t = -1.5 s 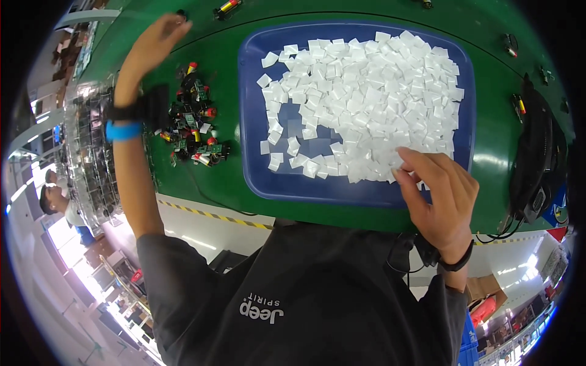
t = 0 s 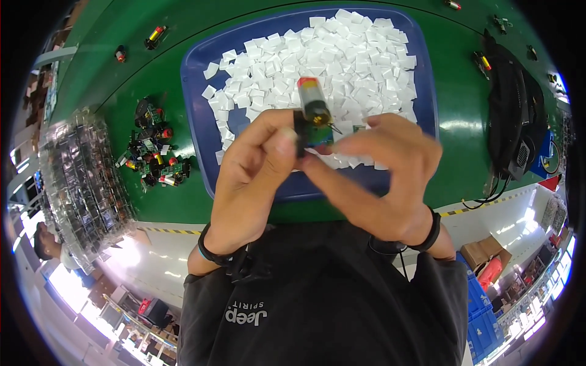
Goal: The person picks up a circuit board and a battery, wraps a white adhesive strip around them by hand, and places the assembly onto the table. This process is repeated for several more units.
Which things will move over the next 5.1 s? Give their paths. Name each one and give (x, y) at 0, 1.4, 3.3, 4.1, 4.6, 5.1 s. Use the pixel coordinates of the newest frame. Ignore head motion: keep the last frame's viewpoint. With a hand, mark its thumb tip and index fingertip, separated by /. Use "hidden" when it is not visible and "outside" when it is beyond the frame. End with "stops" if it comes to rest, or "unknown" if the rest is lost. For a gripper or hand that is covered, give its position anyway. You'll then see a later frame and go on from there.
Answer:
circuit board with red-tipped battery: (314, 117) (321, 141) (344, 135) (332, 160) (321, 169) (337, 159)
left hand: (284, 137)/(313, 116) (314, 177)/(311, 132) (330, 167)/(327, 136) (312, 169)/(326, 157) (321, 120)/(340, 121) (329, 149)/(347, 151)
right hand: (327, 161)/(326, 160) (355, 147)/(360, 133) (343, 147)/(350, 110) (363, 168)/(364, 156) (350, 170)/(353, 171) (360, 184)/(378, 168)

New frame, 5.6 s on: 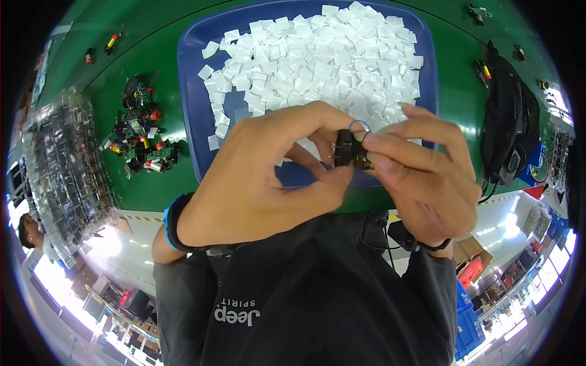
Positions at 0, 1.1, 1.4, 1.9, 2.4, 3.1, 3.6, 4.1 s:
circuit board with red-tipped battery: (353, 151) (358, 151) (356, 153) (144, 6) stops
circuit board with red-tipped battery: hidden outside outside outside outside (331, 143) (335, 151) (331, 140)
left hand: (338, 174)/(356, 134) (324, 163)/(335, 126) (319, 158)/(335, 127) outside outside (288, 131)/(312, 126) (310, 178)/(320, 136) (317, 157)/(314, 125)
right hand: (368, 163)/(384, 159) (347, 170)/(367, 140) (346, 162)/(362, 137) (369, 141)/(376, 126) (348, 165)/(355, 137) (355, 145)/(365, 110) (356, 131)/(360, 103) (351, 158)/(359, 149)

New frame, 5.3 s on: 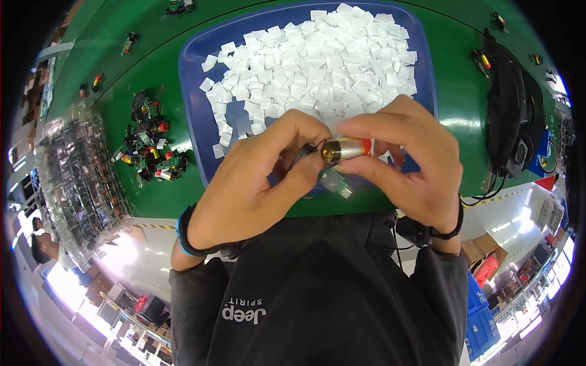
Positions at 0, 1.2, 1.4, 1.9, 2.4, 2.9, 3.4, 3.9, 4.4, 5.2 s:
circuit board with red-tipped battery: (337, 162) (345, 139) (339, 134) (319, 112) (323, 139) (309, 71) (158, 3) stops
circuit board with red-tipped battery: (179, 6) (179, 6) (179, 6) (179, 6) (179, 6) (179, 6) (179, 6) (245, 44) (338, 119) (334, 134)
left hand: (322, 166)/(321, 142) (325, 138)/(349, 111) (327, 150)/(351, 114) (314, 141)/(320, 93) (311, 154)/(313, 109) (311, 87)/(325, 58) (147, 25)/(144, 7) (217, 80)/(220, 59) (297, 160)/(320, 145) (323, 163)/(312, 150)
right hand: (345, 170)/(347, 132) (364, 153)/(376, 155) (368, 141)/(380, 146) (358, 145)/(382, 128) (336, 161)/(340, 140) (335, 141)/(332, 99) (352, 167)/(353, 123) (333, 154)/(325, 123) (353, 147)/(347, 145) (356, 146)/(364, 135)

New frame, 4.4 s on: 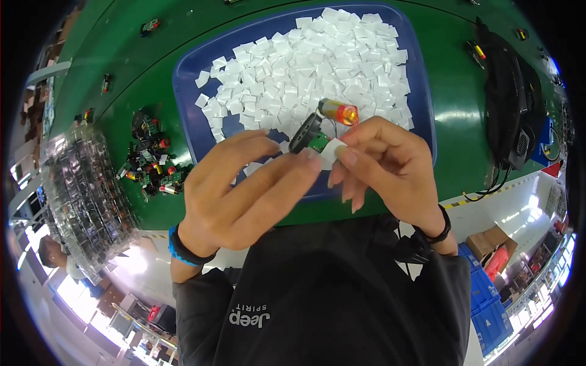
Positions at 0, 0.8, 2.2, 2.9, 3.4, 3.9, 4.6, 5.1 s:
circuit board with red-tipped battery: (322, 130) (319, 143) (321, 164) (312, 165) (309, 164) (286, 149) (173, 71) (132, 47)
circuit board with red-tipped battery: outside outside outside outside outside outside (175, 23) (296, 128)
left hand: (290, 171)/(308, 156) (314, 173)/(304, 160) (318, 187)/(325, 149) (310, 176)/(302, 135) (309, 170)/(301, 135) (290, 155)/(283, 118) (167, 21)/(158, 24) (266, 143)/(278, 109)
right hand: (344, 154)/(338, 152) (348, 152)/(354, 141) (349, 169)/(345, 158) (330, 187)/(353, 153) (328, 168)/(342, 130) (314, 156)/(322, 100) (310, 185)/(302, 170) (322, 153)/(323, 128)

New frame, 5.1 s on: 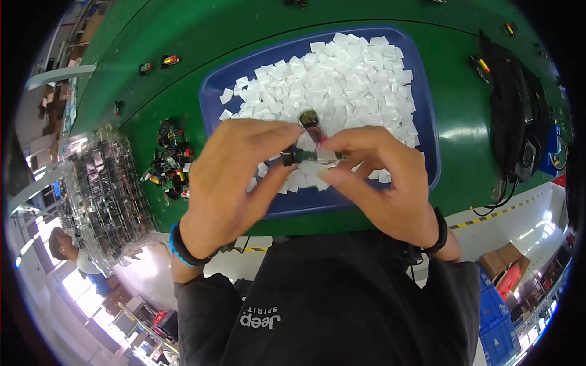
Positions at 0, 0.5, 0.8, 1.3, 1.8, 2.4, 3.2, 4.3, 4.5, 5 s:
circuit board with red-tipped battery: (309, 145) (326, 164) (328, 173) (329, 152) (315, 149) (326, 149) (334, 155) (333, 190) (330, 182) (325, 173)
left hand: (285, 157)/(295, 129) (299, 169)/(315, 169) (300, 192)/(319, 164) (286, 184)/(279, 150) (305, 167)/(301, 143) (316, 171)/(309, 138) (322, 178)/(322, 144) (320, 195)/(330, 163) (317, 187)/(336, 153) (330, 196)/(334, 153)
right hand: (333, 168)/(334, 146) (338, 198)/(339, 159) (339, 173)/(339, 159) (351, 161)/(347, 148) (346, 175)/(347, 167) (339, 159)/(346, 145) (343, 159)/(355, 152) (359, 204)/(364, 198) (354, 204)/(355, 199) (350, 193)/(355, 188)

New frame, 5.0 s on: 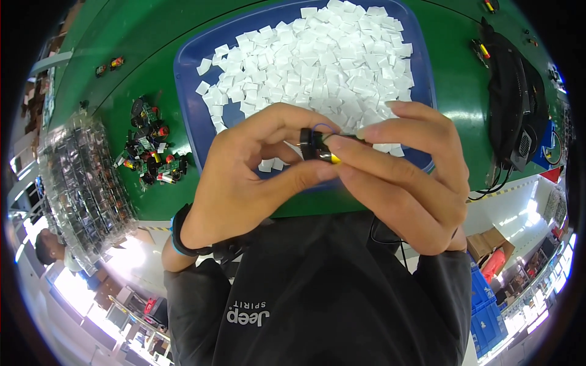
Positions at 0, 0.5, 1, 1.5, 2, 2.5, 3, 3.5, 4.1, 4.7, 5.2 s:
circuit board with red-tipped battery: (323, 146) (307, 143) (322, 159) (319, 153) (331, 164) (313, 155) (335, 132) (328, 120) (336, 122) outside (200, 3)
left hand: (323, 175)/(327, 126) (307, 164)/(297, 111) (309, 172)/(319, 133) (319, 177)/(316, 129) (314, 173)/(325, 139) (320, 173)/(314, 127) (319, 139)/(328, 114) (314, 130)/(320, 125) (324, 127)/(326, 127) outside outside
right hand: (347, 171)/(356, 166) (325, 175)/(343, 147) (335, 172)/(351, 178) (338, 160)/(332, 153) (344, 171)/(353, 170) (326, 177)/(342, 171) (330, 161)/(346, 152) (340, 145)/(347, 137) (341, 142)/(354, 132) (348, 142)/(340, 133) (353, 141)/(349, 133)

